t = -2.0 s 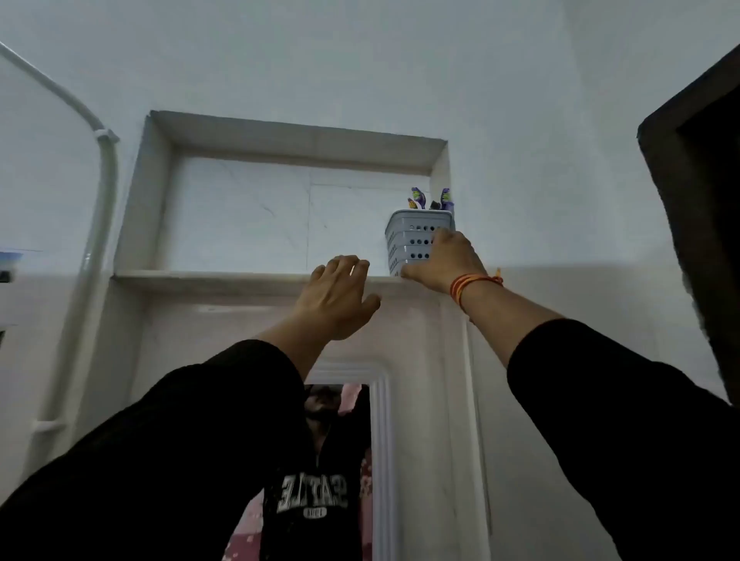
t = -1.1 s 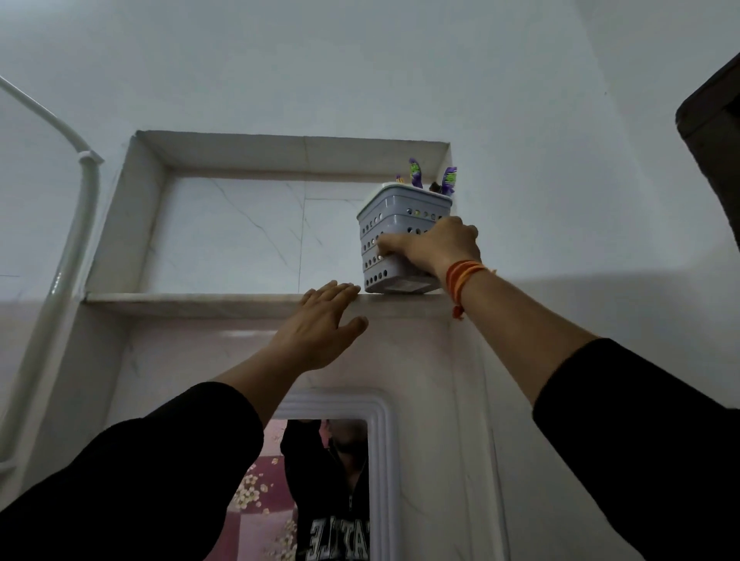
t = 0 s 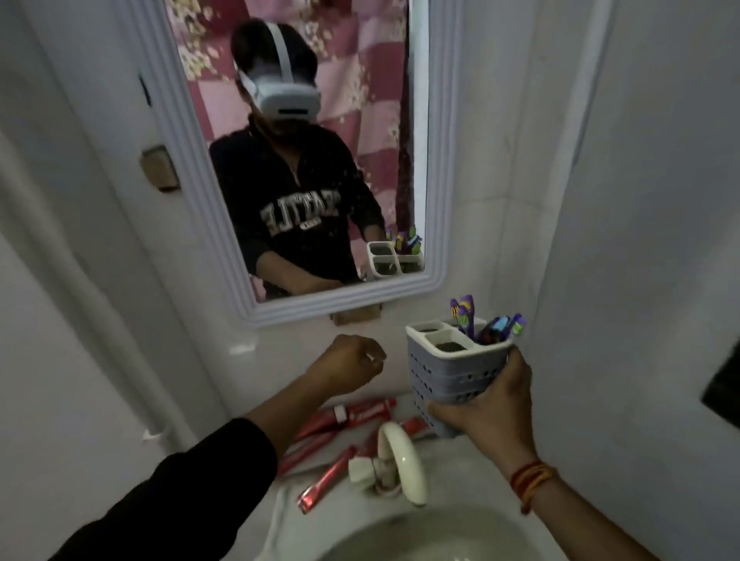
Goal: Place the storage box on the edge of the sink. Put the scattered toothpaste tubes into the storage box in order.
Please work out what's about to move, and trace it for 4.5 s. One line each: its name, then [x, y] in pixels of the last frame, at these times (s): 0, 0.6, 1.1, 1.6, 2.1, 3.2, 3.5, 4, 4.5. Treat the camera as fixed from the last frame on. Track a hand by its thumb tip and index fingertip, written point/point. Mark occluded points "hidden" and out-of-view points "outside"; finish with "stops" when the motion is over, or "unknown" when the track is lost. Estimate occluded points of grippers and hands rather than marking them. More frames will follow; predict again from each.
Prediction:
grey perforated toothbrush box: [457, 372] [457, 444] [452, 446] [454, 441] [454, 442] [451, 446] [452, 444] [460, 457] [453, 447]
small red toothpaste tube: [410, 427] [433, 392] [449, 368] [474, 422] [474, 422] hidden hidden hidden hidden
red toothpaste tube: [370, 444] [370, 444] [370, 444] [370, 444] [384, 421] [457, 419] stops
red toothpaste tube with red cap: [370, 411] hidden hidden hidden hidden [375, 408] [411, 373] [423, 439] [440, 456]
left hand: [378, 364]/[380, 360] [413, 426]/[408, 418] [453, 347]/[455, 354] [422, 380]/[421, 382] [407, 411]/[394, 411] [390, 408]/[383, 403] [433, 382]/[428, 361] [442, 444]/[438, 419] [372, 397]/[373, 404]
right hand: [427, 413]/[492, 340] [422, 496]/[489, 443] [447, 490]/[465, 459] [453, 497]/[473, 436] [454, 497]/[471, 434] [454, 497]/[466, 446] [452, 492]/[466, 441] [456, 494]/[467, 443] [450, 496]/[465, 445]

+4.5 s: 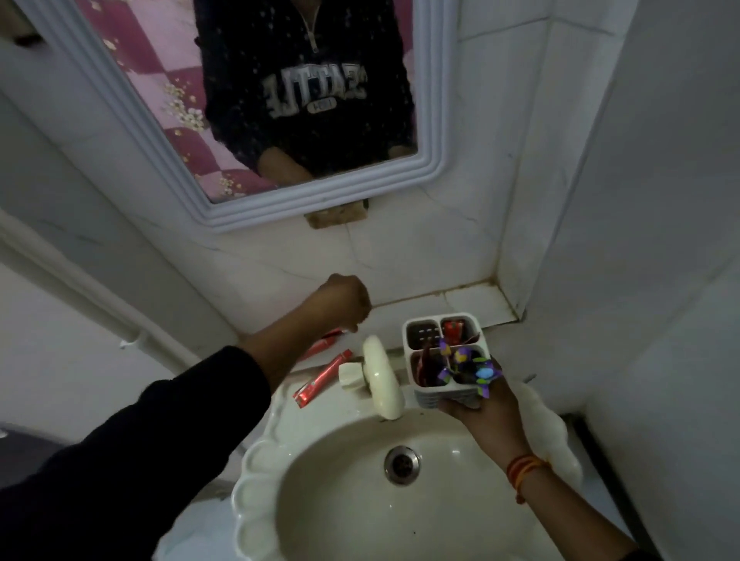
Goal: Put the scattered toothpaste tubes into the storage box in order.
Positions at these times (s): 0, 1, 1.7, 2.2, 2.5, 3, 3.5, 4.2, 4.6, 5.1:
flattened red toothpaste tube: [323, 378] [421, 357] [440, 367] stops
slim red toothpaste tube: [318, 347] [318, 347] [297, 354] [339, 326] [418, 327] hidden hidden hidden hidden hidden
red toothpaste tube with white cap: [308, 327] [308, 327] [308, 327] [308, 327] [308, 327] [313, 324] [337, 317] [428, 324] [435, 333] [422, 328]
left hand: [360, 309]/[362, 315] [424, 349]/[408, 328] [320, 363]/[318, 346] [366, 315]/[344, 326] [421, 324]/[413, 313] [344, 331]/[345, 317] [359, 324]/[348, 312] [428, 291]/[419, 298] [459, 326]/[454, 314] [437, 312]/[404, 323]

